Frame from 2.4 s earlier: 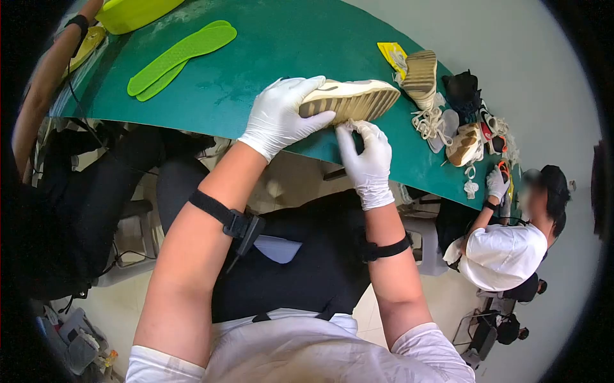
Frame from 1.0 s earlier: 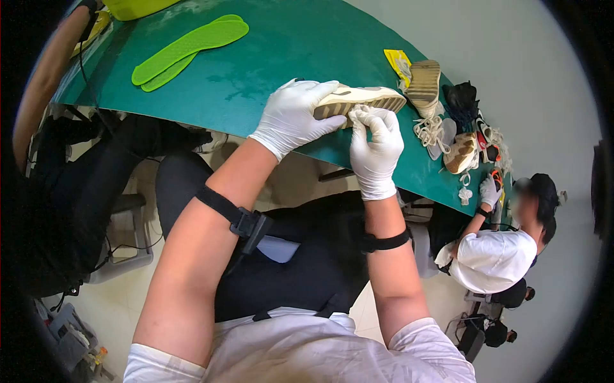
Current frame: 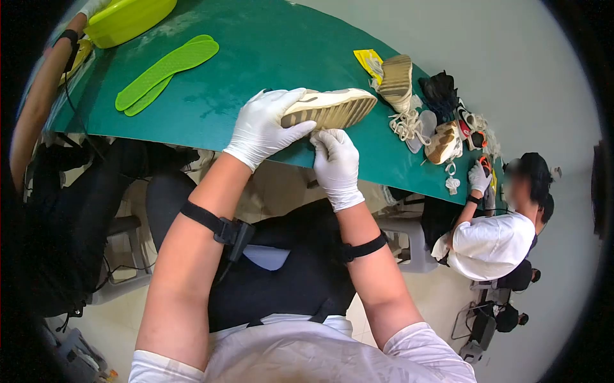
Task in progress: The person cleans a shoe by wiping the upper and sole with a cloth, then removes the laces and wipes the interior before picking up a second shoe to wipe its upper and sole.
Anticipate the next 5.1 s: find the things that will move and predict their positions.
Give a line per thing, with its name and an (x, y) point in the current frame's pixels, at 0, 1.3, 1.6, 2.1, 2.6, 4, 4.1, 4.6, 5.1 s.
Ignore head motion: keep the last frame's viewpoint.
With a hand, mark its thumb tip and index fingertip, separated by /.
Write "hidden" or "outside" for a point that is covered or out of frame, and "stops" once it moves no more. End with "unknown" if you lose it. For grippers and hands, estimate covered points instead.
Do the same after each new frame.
small crumpled white wipe: (316, 138) (345, 134) (338, 136) (316, 116) (328, 126) (320, 132) (322, 131) (317, 107) (308, 138)
right hand: (318, 138)/(317, 134) (346, 133)/(344, 132) (343, 137)/(343, 135) (320, 125)/(322, 112) (333, 128)/(328, 128) (323, 135)/(322, 132) (324, 136)/(323, 133) (318, 117)/(320, 109) (310, 140)/(311, 137)

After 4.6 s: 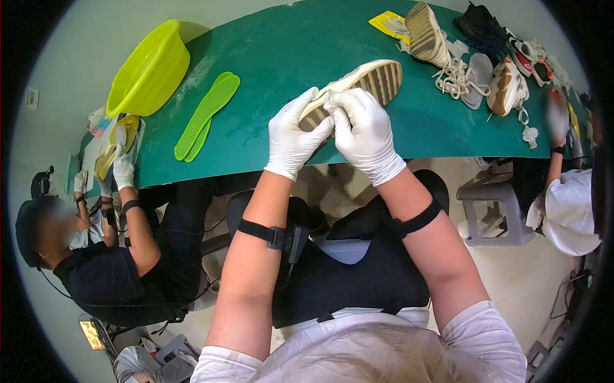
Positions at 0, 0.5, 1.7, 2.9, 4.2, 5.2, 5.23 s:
cream sneaker with ribbed sole: (347, 93) (349, 99) (349, 97) (340, 102) (335, 101) stops
small crumpled white wipe: (330, 102) (342, 133) (371, 106) (342, 135) (332, 118) (323, 120) (324, 120)
left hand: (330, 118)/(313, 90) (329, 123)/(315, 91) (325, 123)/(312, 92) (311, 112)/(314, 91) stops
right hand: (335, 112)/(333, 103) (345, 134)/(344, 131) (377, 114)/(376, 106) (348, 130)/(345, 127) (335, 125)/(332, 123) (326, 125)/(322, 122) (327, 126)/(323, 123)

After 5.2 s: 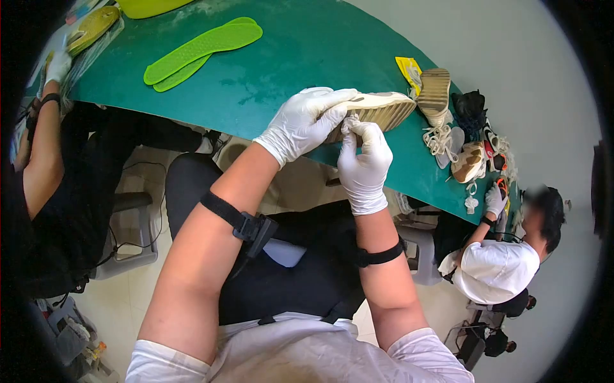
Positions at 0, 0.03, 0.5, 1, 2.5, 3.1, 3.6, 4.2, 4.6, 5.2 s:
cream sneaker with ribbed sole: (366, 111) (366, 111) (363, 110) (362, 110) (358, 113) (358, 114) (356, 111) stops
small crumpled white wipe: (350, 123) (350, 123) (358, 124) (349, 124) (381, 112) (362, 139) (373, 117) (380, 141) stops
left hand: (344, 109)/(353, 93) (344, 109)/(353, 93) (341, 109)/(351, 95) (341, 108)/(352, 94) (344, 114)/(352, 92) (343, 112)/(351, 92) (339, 112)/(350, 91) (340, 114)/(347, 93) (320, 90)/(325, 71) (393, 117)/(399, 82)
right hand: (348, 128)/(350, 124) (347, 128)/(350, 126) (355, 128)/(358, 126) (348, 125)/(352, 127) (381, 118)/(384, 113) (364, 140)/(365, 136) (373, 122)/(373, 116) (385, 145)/(386, 142) stops

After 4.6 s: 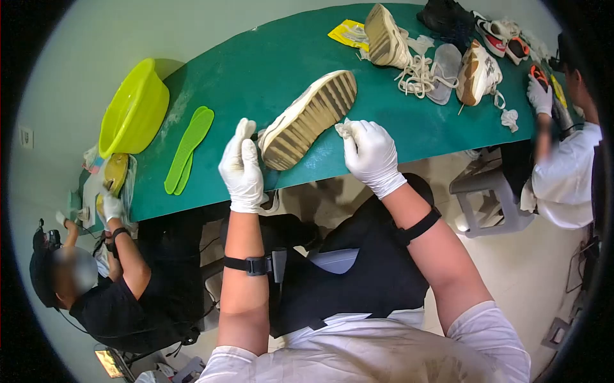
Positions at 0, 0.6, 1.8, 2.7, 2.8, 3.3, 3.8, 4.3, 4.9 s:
small crumpled white wipe: (342, 128) (343, 129) (351, 85) (361, 107) (358, 108) (359, 107) (360, 106) (355, 121) (356, 119)
left hand: (249, 139)/(247, 121) (319, 110)/(304, 75) (310, 135)/(304, 99) stops
right hand: (349, 131)/(347, 128) (346, 133)/(347, 130) (354, 88)/(353, 86) (364, 110)/(365, 108) (363, 111)/(364, 110) (352, 212)/(334, 206) (360, 105)/(361, 102) (357, 118)/(354, 118) (359, 116)/(357, 116)

